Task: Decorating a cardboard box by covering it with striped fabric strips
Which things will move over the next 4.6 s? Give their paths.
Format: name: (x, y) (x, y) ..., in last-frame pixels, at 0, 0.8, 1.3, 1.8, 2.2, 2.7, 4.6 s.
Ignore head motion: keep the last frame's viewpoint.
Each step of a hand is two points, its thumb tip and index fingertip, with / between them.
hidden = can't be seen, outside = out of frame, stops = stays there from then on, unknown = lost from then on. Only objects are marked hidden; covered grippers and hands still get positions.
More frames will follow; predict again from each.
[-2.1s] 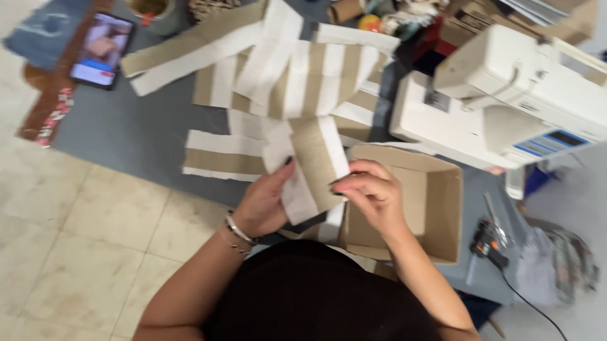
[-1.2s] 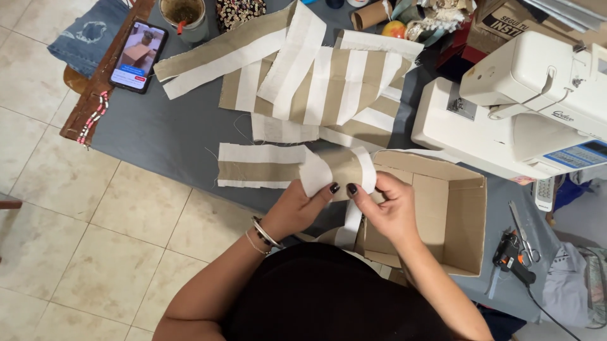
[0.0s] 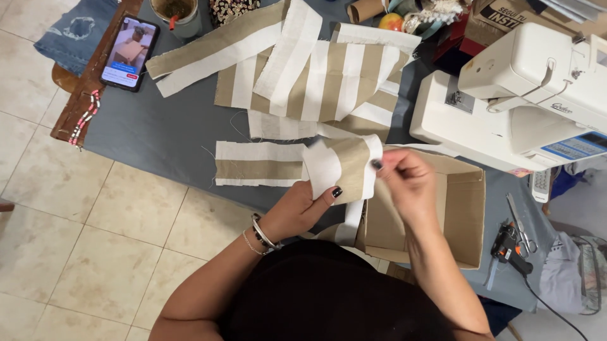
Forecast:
long beige and white striped fabric strip: (327, 172) (342, 202) (329, 201) (335, 207) (333, 207) (304, 200) (231, 126)
left hand: (330, 187)/(329, 206) (326, 210)/(348, 169) (320, 181)/(333, 183) (335, 197)/(346, 169) (328, 195)/(344, 168) (312, 176)/(309, 189) (108, 111)/(123, 111)
right hand: (375, 161)/(380, 162) (424, 134)/(424, 138) (447, 144)/(425, 141) (418, 145)/(421, 141) (443, 146)/(448, 143) (525, 150)/(526, 158) unknown

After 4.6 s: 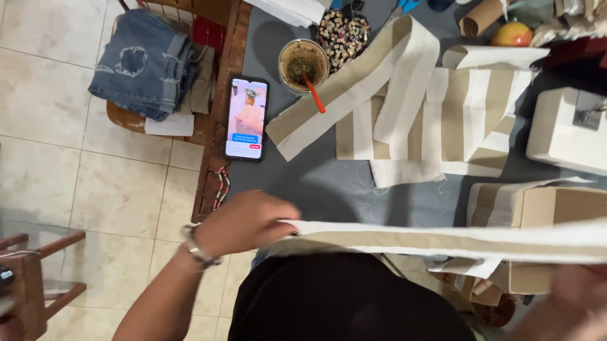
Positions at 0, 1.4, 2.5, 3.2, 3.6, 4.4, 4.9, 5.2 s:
long beige and white striped fabric strip: (436, 242) (320, 196) stops
left hand: (291, 228)/(297, 220) (183, 175)/(174, 164) (345, 214)/(353, 189) (274, 202)/(267, 168) (240, 201)/(237, 171) (299, 212)/(306, 190) (306, 209)/(309, 195) (335, 211)/(336, 205)

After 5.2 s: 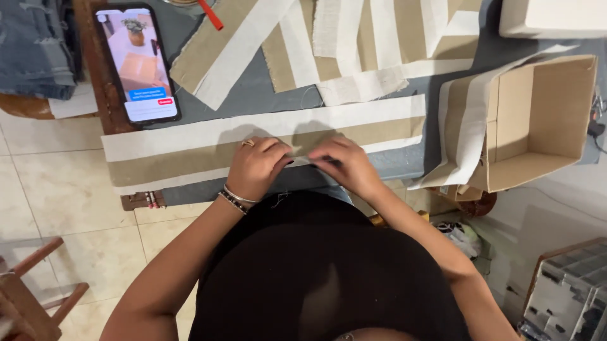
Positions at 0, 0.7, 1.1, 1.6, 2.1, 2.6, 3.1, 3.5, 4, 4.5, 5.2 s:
left hand: (289, 157)/(288, 150) (218, 201)/(198, 214) (291, 153)/(287, 149) (278, 165)/(258, 174) (311, 165)/(307, 155) (308, 157)/(302, 160) (313, 165)/(326, 144) (319, 165)/(330, 144) (355, 157)/(365, 138) (343, 151)/(358, 138) (351, 152)/(367, 129)
right hand: (312, 165)/(308, 157) (342, 149)/(339, 145) (327, 157)/(328, 153) (352, 167)/(363, 175) (345, 164)/(348, 162) (363, 180)/(367, 175) (374, 184)/(375, 180) (420, 275)/(423, 268) (363, 175)/(372, 135) (386, 165)/(403, 133) (370, 146)/(374, 143)

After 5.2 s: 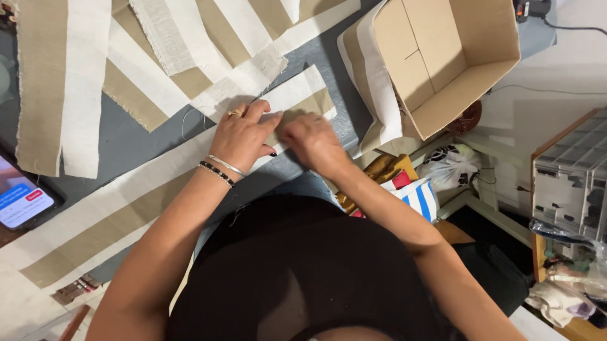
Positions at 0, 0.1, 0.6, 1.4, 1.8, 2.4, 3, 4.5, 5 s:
left hand: (270, 153)/(275, 123) (270, 154)/(278, 120) (283, 142)/(292, 112) (284, 142)/(298, 110) (286, 142)/(297, 110) (284, 144)/(297, 110) (284, 144)/(288, 95) (141, 229)/(133, 225) (105, 230)/(103, 234)
right hand: (284, 141)/(287, 136) (313, 140)/(320, 143) (305, 147)/(300, 134) (298, 146)/(301, 136) (299, 151)/(304, 137) (296, 133)/(299, 126) (300, 170)/(300, 128) (235, 163)/(219, 151) (198, 182)/(183, 167)

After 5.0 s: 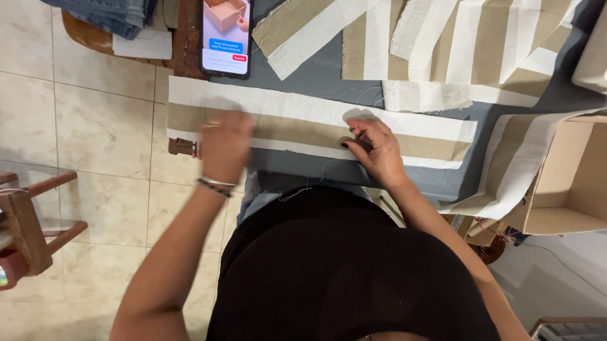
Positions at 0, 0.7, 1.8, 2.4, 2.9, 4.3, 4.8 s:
long beige and white striped fabric strip: (321, 127) (323, 131) (335, 126) (318, 127) (374, 143) (367, 142) (367, 142)
left hand: (246, 124)/(243, 126) (181, 96)/(183, 107) (179, 97)/(171, 88) (154, 107)/(149, 108) (231, 132)/(224, 120) (300, 159)/(309, 130) (248, 153)/(222, 116)
right hand: (344, 141)/(349, 122) (427, 145)/(461, 129) (419, 137)/(423, 115) (418, 136)/(423, 128) (429, 136)/(430, 116) (293, 160)/(292, 130) (289, 157)/(287, 120)

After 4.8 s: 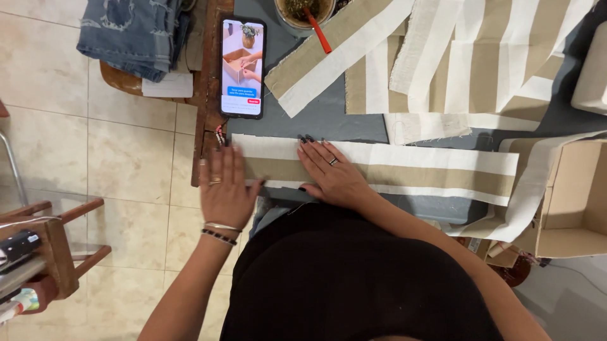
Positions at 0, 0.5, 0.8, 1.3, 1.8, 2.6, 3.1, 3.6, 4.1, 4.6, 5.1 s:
left hand: (262, 182)/(238, 149) (240, 168)/(232, 167) (202, 156)/(199, 163) (229, 158)/(227, 164) (160, 177)/(158, 145) (153, 151)/(149, 171) (255, 188)/(263, 181) (231, 186)/(238, 180) (286, 194)/(280, 163) (268, 208)/(245, 171) (241, 182)/(235, 179)

